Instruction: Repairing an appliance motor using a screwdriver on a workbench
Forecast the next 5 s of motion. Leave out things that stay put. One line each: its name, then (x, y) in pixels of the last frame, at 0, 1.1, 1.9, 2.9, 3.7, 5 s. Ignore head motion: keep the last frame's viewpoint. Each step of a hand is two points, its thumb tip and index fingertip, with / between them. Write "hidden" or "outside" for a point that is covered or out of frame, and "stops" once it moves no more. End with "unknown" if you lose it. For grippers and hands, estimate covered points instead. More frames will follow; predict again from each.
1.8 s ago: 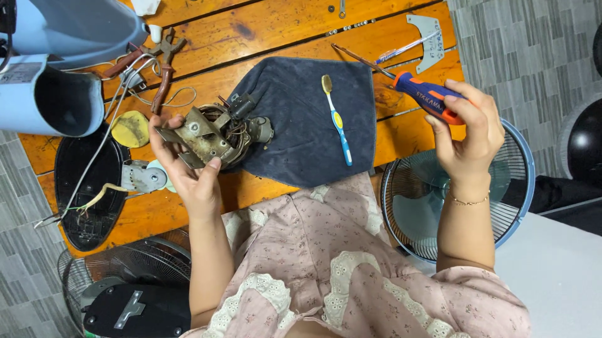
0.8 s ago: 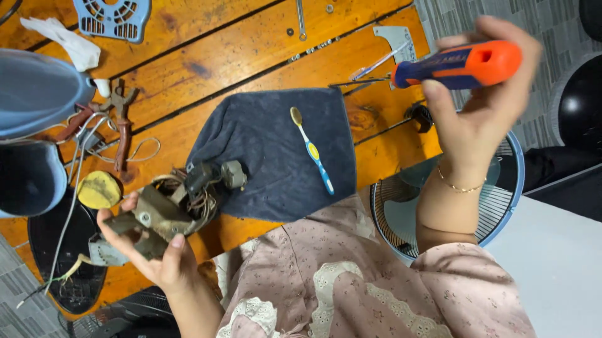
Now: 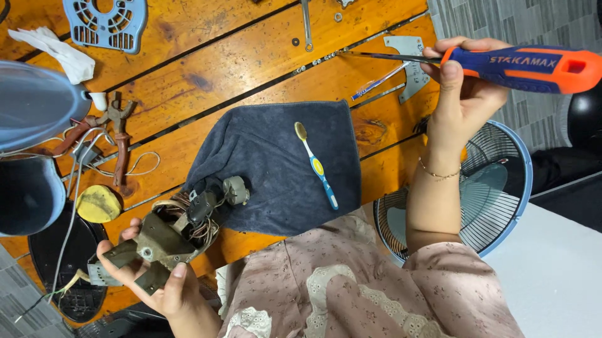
left hand: (177, 268)/(104, 243) (180, 265)/(106, 238) (183, 264)/(109, 240) (186, 265)/(114, 241) (183, 261)/(110, 237) (187, 255)/(119, 244)
right hand: (452, 57)/(470, 50) (466, 58)/(484, 51) (443, 72)/(462, 63) (465, 107)/(485, 99) (397, 112)/(430, 106) (438, 103)/(455, 94)

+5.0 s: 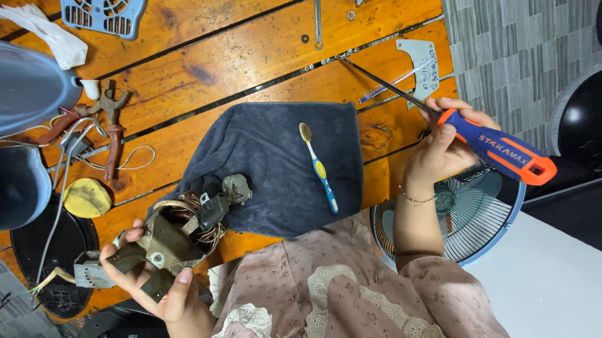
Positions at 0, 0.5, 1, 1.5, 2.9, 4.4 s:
left hand: (185, 266)/(113, 254) (184, 276)/(109, 251) (190, 279)/(120, 252) (186, 284)/(115, 258) (207, 284)/(142, 260) (216, 268)/(142, 254)
right hand: (452, 125)/(468, 116) (447, 133)/(465, 128) (442, 151)/(459, 144) (408, 151)/(427, 144) (441, 124)/(449, 116) (404, 146)/(419, 152)

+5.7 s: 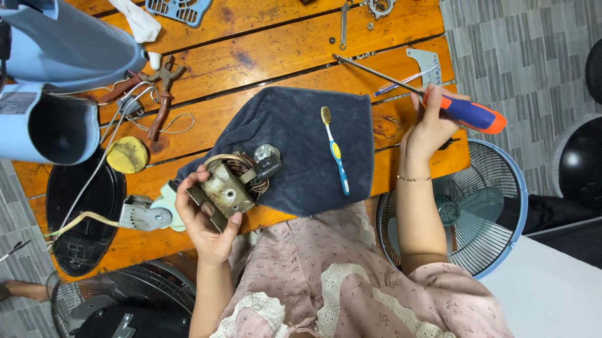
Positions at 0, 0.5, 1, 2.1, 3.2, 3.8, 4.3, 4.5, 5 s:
left hand: (243, 210)/(188, 178) (250, 211)/(198, 179) (243, 210)/(188, 177) (214, 210)/(148, 178) (215, 214)/(148, 183) (209, 216)/(150, 183) (204, 217)/(145, 182) stops
right hand: (438, 86)/(443, 95) (436, 100)/(442, 109) (448, 101)/(438, 110) (440, 93)/(431, 101) (442, 113)/(441, 119) (458, 85)/(478, 96) (439, 52)/(454, 57) (445, 50)/(460, 55) (462, 39)/(477, 45)

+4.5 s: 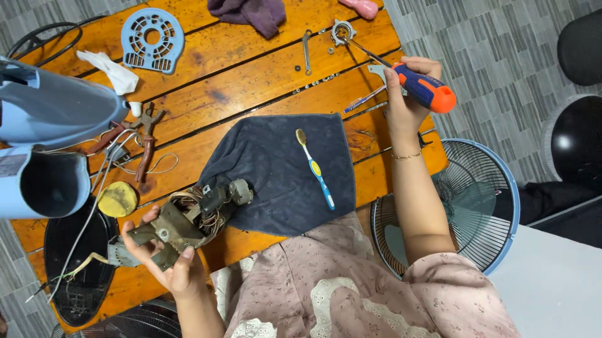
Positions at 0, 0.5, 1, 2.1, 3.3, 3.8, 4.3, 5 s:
left hand: (188, 251)/(128, 224) (187, 250)/(126, 225) (188, 248)/(128, 220) (210, 244)/(150, 218) (187, 257)/(130, 230) stops
right hand: (391, 66)/(406, 69) (404, 55)/(419, 58) (414, 68)/(431, 72) (305, 197)/(303, 194) (330, 133)/(332, 126) (389, 72)/(401, 72) (379, 84)/(392, 81) (359, 78)/(371, 75)

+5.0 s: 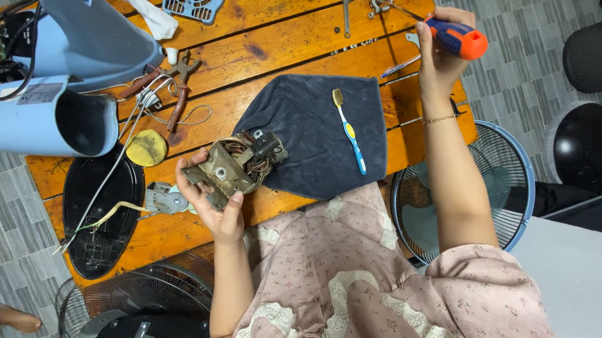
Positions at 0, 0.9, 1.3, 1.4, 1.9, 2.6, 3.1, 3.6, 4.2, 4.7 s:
left hand: (236, 194)/(182, 161) (237, 194)/(184, 162) (239, 194)/(187, 161) (238, 193)/(186, 161) (238, 194)/(184, 161) (246, 185)/(198, 151) (249, 182)/(202, 147) (253, 182)/(207, 146) (250, 182)/(207, 146) (242, 188)/(203, 148)
right hand: (424, 19)/(436, 17) (441, 19)/(456, 15) (467, 10)/(481, 12) (463, 14)/(480, 16) (470, 25)/(485, 27) (548, 110)/(544, 111) (477, 159)/(472, 133) (469, 154)/(468, 132) (469, 161)/(468, 137) (465, 153)/(463, 128)

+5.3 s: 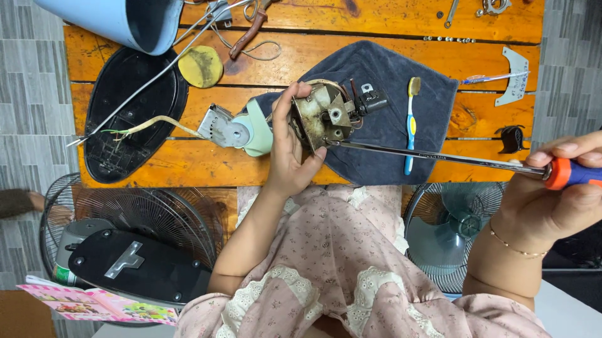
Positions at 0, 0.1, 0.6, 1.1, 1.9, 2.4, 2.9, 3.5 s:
left hand: (322, 145)/(295, 87) (323, 146)/(296, 87) (326, 145)/(300, 87) (325, 146)/(296, 88) (324, 141)/(293, 88) (321, 139)/(291, 88) (316, 134)/(282, 87) (316, 138)/(287, 90)
right hand: (589, 188)/(580, 160) (589, 187)/(581, 159) (591, 196)/(581, 163) (587, 196)/(577, 164) (520, 282)/(549, 261) (503, 310)/(499, 277) (516, 326)/(545, 317) (503, 290)/(528, 269)

